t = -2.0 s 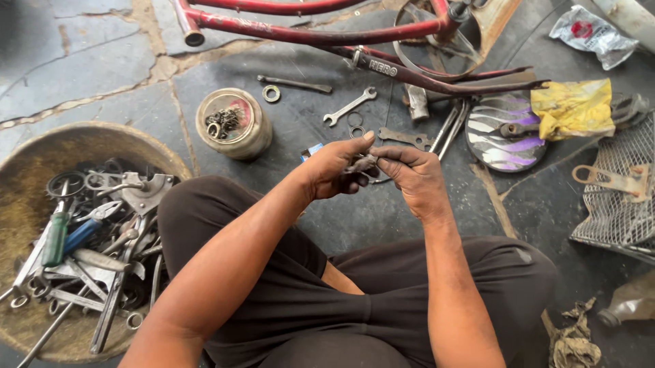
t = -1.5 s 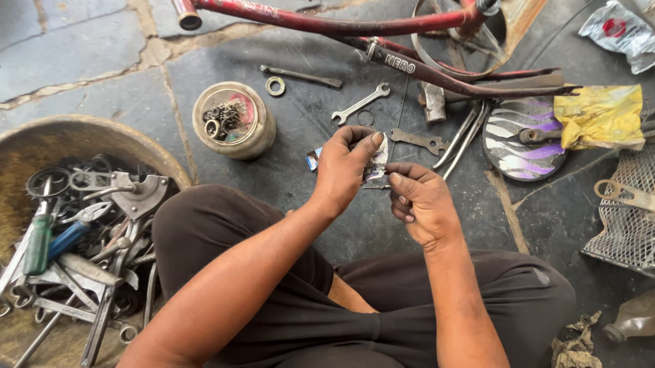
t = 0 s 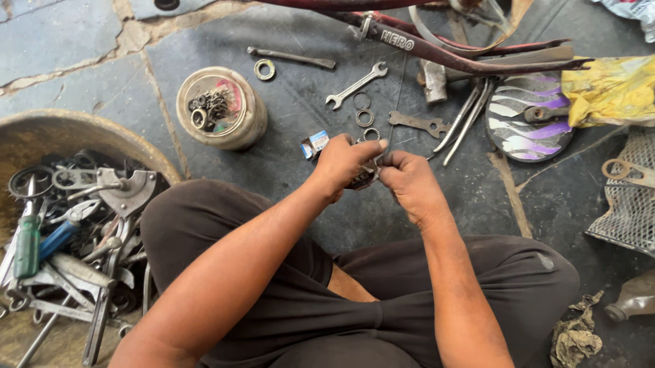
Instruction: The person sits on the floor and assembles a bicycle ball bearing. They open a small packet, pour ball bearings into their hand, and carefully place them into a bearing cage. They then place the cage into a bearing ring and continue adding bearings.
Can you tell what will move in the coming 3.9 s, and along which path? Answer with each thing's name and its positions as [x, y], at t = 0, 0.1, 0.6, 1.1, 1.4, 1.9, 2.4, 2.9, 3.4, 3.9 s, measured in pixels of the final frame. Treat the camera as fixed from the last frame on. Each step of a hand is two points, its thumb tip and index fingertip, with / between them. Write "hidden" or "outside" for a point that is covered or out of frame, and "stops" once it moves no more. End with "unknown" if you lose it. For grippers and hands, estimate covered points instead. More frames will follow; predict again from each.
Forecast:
small clear plastic packet of ball bearings: [364, 176] [365, 173] [378, 146] [383, 149] [381, 153] [377, 152] [383, 149] [383, 148] [382, 146] [396, 144]
left hand: [379, 141]/[367, 153] [376, 142]/[370, 153] [373, 111]/[377, 126] [374, 123]/[382, 131] [371, 119]/[377, 134] [364, 114]/[371, 131] [368, 112]/[374, 126] [367, 112]/[373, 125] [368, 112]/[375, 128] [390, 121]/[388, 124]
right hand: [381, 170]/[374, 167] [381, 168]/[376, 165] [394, 155]/[386, 149] [400, 148]/[397, 139] [393, 154]/[390, 149] [386, 152]/[379, 143] [395, 143]/[393, 140] [400, 142]/[400, 132] [391, 146]/[391, 139] [403, 140]/[401, 138]

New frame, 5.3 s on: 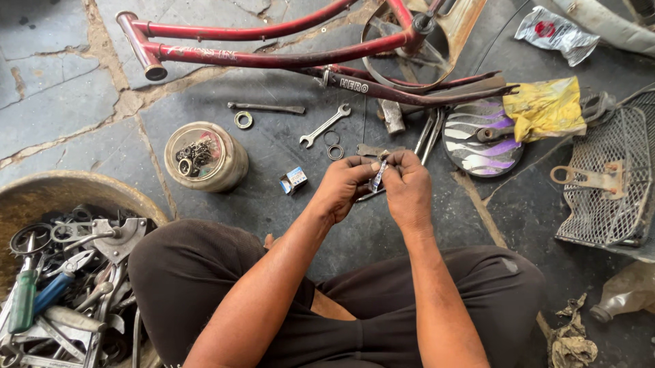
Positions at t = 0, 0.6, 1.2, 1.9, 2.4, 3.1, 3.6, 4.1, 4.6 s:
small clear plastic packet of ball bearings: [379, 176] [376, 178] [377, 179] [388, 188] [386, 171] [384, 178] [387, 172] [390, 168] [392, 163]
left hand: [376, 164]/[378, 166] [374, 164]/[377, 164] [376, 166]/[377, 167] [387, 176]/[388, 177] [382, 166]/[380, 166] [381, 168]/[381, 168] [380, 165]/[382, 164] [380, 165]/[381, 164] [383, 166]/[386, 161]
right hand: [387, 166]/[385, 165] [391, 178]/[388, 172] [385, 179]/[383, 177] [409, 169]/[406, 168] [406, 172]/[404, 162] [393, 175]/[390, 166] [392, 179]/[393, 172] [390, 177]/[388, 172] [398, 171]/[394, 170]

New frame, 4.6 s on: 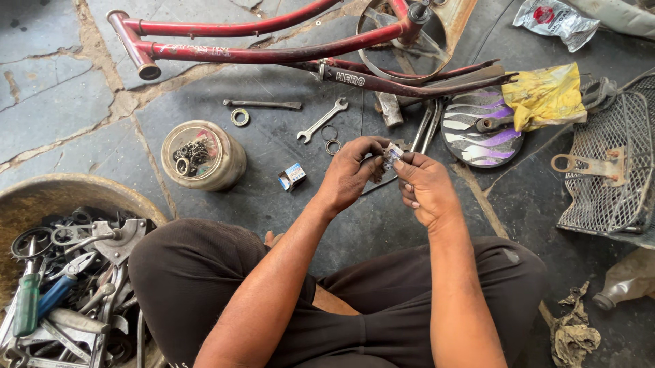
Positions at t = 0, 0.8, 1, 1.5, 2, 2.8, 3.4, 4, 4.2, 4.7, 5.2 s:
small clear plastic packet of ball bearings: [391, 156] [380, 158] [377, 159] [372, 155] [374, 161] [380, 157] [371, 161] [374, 159] [375, 157] [376, 159] [370, 160]
left hand: [381, 159]/[385, 154] [372, 162]/[369, 160] [368, 161]/[366, 160] [360, 160]/[361, 163] [365, 162]/[362, 161] [380, 168]/[376, 156] [362, 156]/[356, 158] [366, 153]/[365, 152] [367, 155]/[369, 153] [369, 163]/[368, 162] [360, 167]/[358, 163]
right hand: [397, 163]/[393, 163] [382, 163]/[379, 163] [381, 163]/[377, 165] [380, 161]/[378, 161] [375, 165]/[373, 166] [380, 161]/[378, 161] [378, 160]/[376, 163] [387, 157]/[384, 160] [386, 158]/[383, 160] [375, 168]/[375, 169] [372, 166]/[370, 167]

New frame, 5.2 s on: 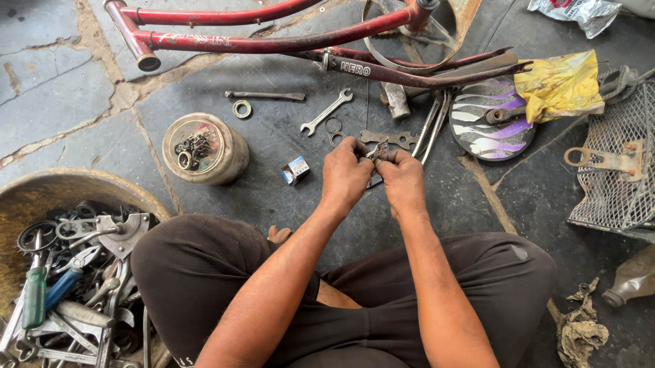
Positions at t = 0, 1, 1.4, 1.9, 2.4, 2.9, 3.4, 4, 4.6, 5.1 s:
small clear plastic packet of ball bearings: [376, 152] [380, 151] [378, 156] [391, 179] [392, 186] [391, 186] [391, 188] [391, 187] stops
left hand: [366, 160]/[363, 155] [369, 155]/[370, 143] [367, 157]/[367, 153] [380, 174]/[380, 170] [385, 177]/[385, 175] [387, 179]/[386, 176] [388, 178]/[387, 178] [387, 175]/[385, 174] stops
right hand: [378, 159]/[375, 160] [382, 159]/[377, 157] [382, 160]/[381, 162] [476, 135]/[436, 152] [483, 141]/[430, 158] [482, 143]/[428, 159] [481, 147]/[423, 160] [477, 151]/[414, 156] [470, 152]/[407, 158] [465, 155]/[402, 154]

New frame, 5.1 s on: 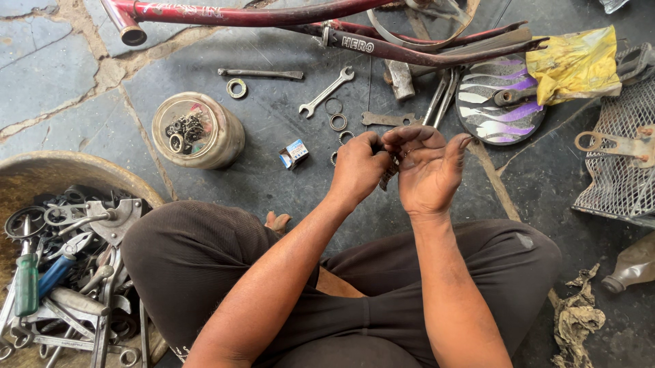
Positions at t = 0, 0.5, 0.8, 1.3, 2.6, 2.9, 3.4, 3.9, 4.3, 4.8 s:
small clear plastic packet of ball bearings: [390, 168] [389, 166] [390, 164] [390, 162] [371, 165] [378, 162] [380, 159] [361, 146] [356, 148] [376, 145]
left hand: [386, 154]/[384, 153] [384, 155]/[387, 149] [384, 153]/[385, 148] [385, 151]/[386, 147] [365, 145]/[364, 142] [367, 145]/[368, 142] [374, 139]/[378, 132] [363, 149]/[350, 146] [354, 151]/[348, 150] [360, 140]/[369, 134]
right hand: [474, 140]/[406, 137] [469, 147]/[398, 131] [465, 156]/[396, 127] [460, 169]/[392, 115] [382, 174]/[378, 146] [388, 163]/[384, 153] [390, 155]/[392, 148] [373, 163]/[378, 149] [367, 162]/[373, 153] [388, 150]/[391, 142]

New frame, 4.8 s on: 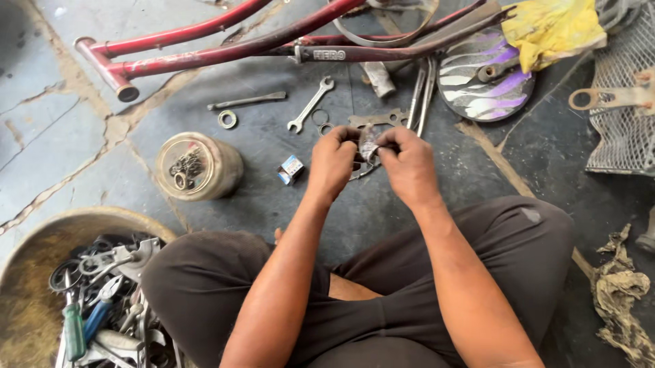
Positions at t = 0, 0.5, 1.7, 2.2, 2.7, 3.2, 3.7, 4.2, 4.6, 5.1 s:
small clear plastic packet of ball bearings: [367, 145] [369, 146] [372, 156] [373, 156] [375, 157] [369, 163] [369, 160] [371, 159] [358, 145] [351, 146]
left hand: [351, 144]/[360, 136] [359, 145]/[361, 144] [366, 147]/[362, 146] [371, 147]/[369, 148] [370, 145]/[368, 143] [363, 154]/[360, 147] [365, 155]/[360, 151] [365, 154]/[364, 151] [349, 143]/[346, 143] [339, 140]/[342, 137]
right hand: [380, 148]/[380, 140] [378, 150]/[377, 146] [381, 138]/[379, 134] [381, 152]/[381, 149] [384, 152]/[383, 151] [378, 157]/[379, 152] [379, 158]/[378, 153] [379, 155]/[378, 151] [371, 148]/[376, 136] [565, 169]/[578, 178]

